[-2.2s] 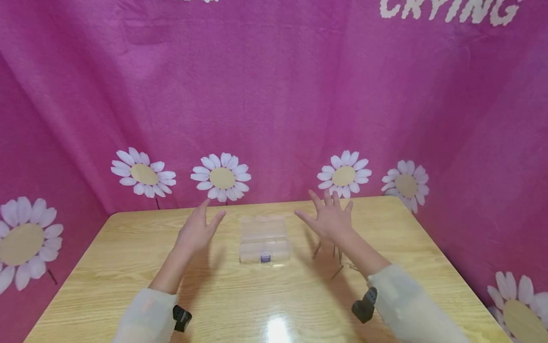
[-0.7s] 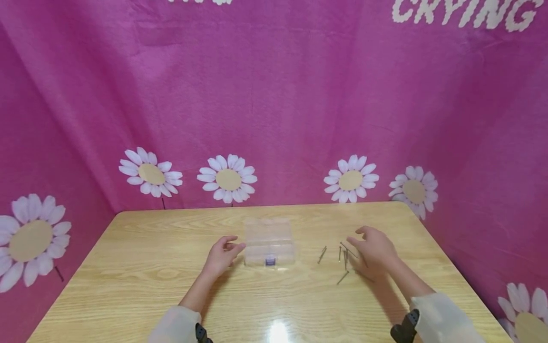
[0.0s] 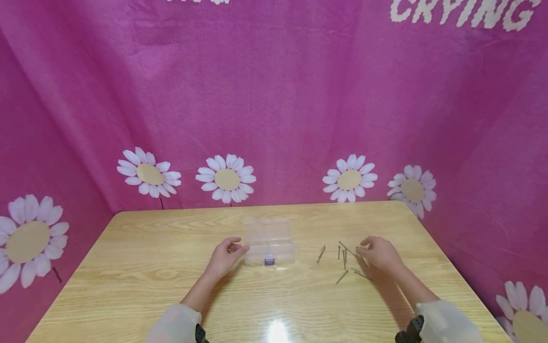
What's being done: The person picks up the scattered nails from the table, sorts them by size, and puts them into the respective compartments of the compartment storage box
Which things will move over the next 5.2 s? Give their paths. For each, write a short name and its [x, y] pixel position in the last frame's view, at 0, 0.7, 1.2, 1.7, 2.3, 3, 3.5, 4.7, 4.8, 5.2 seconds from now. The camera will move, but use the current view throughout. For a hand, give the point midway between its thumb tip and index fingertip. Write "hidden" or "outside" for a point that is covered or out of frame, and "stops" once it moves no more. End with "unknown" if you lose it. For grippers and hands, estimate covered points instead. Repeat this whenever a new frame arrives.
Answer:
metal nail: [362, 257] [360, 253] [360, 250] [359, 250] [360, 250] [359, 249] [355, 245] [322, 235] [318, 234] [303, 230]
right hand: [359, 243] [360, 250] [362, 250] [363, 250] [363, 249] [363, 249] [359, 245] [327, 233] [323, 232] [310, 230]

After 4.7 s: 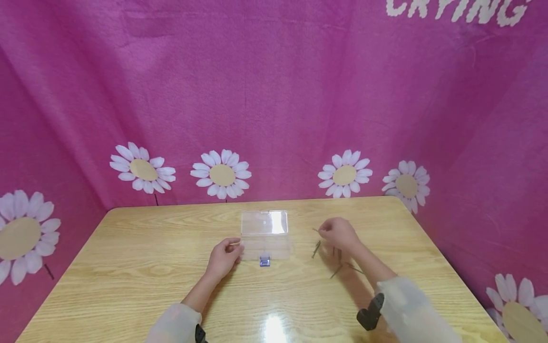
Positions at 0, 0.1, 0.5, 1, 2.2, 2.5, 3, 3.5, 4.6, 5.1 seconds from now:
metal nail: [317, 231] [313, 230] [298, 226] [280, 225] [253, 235] [249, 235] [247, 238] [248, 241] [252, 245] [252, 245]
right hand: [322, 229] [319, 228] [305, 225] [288, 225] [261, 233] [258, 233] [256, 235] [256, 235] [290, 224] [314, 222]

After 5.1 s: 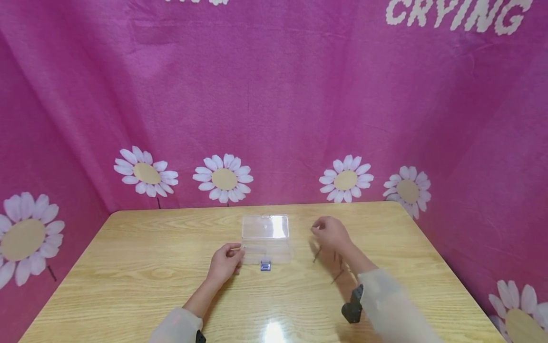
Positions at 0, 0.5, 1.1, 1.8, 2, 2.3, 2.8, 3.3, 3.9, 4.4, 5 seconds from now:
metal nail: hidden hidden [342, 246] [343, 248] [342, 248] [342, 247] [331, 242] [316, 240] [300, 237] [288, 238] [278, 239]
right hand: [315, 226] [336, 231] [348, 244] [349, 249] [349, 249] [349, 247] [339, 242] [325, 239] [310, 236] [299, 237] [287, 238]

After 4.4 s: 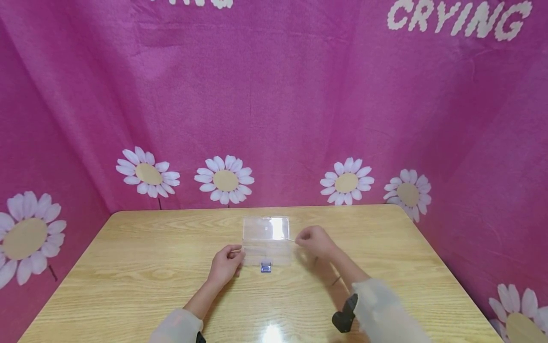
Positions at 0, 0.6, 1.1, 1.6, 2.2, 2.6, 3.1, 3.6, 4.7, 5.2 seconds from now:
metal nail: [289, 239] [279, 240] [270, 241] [263, 242] [255, 242] [253, 244] [252, 248] stops
right hand: [299, 238] [288, 240] [282, 241] [274, 241] [267, 242] [265, 242] [262, 241] [267, 238] [302, 235] [323, 238]

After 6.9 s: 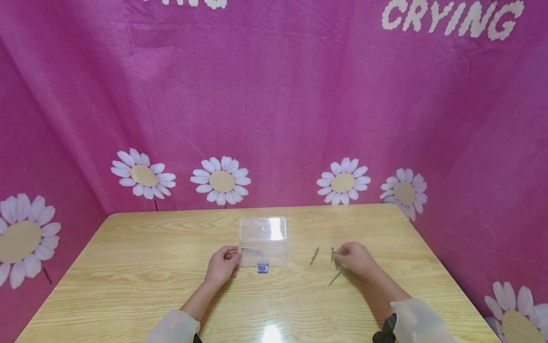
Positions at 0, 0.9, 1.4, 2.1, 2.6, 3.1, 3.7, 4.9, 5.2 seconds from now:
metal nail: [336, 256] [332, 254] [331, 255] [330, 249] [320, 244] [307, 243] [291, 241] [265, 239] [259, 240]
right hand: [336, 254] [334, 256] [335, 255] [333, 250] [325, 244] [311, 242] [297, 241] [272, 238] [266, 239]

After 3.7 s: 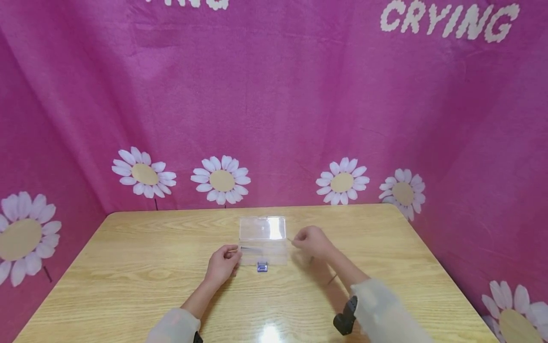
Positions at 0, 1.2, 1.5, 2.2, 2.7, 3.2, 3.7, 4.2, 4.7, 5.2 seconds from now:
metal nail: [290, 240] [265, 238] [258, 239] [245, 238] [245, 241] [247, 245] stops
right hand: [296, 240] [272, 237] [266, 238] [252, 237] [253, 240] [256, 241] [264, 237] [278, 235] [291, 234] [305, 235]

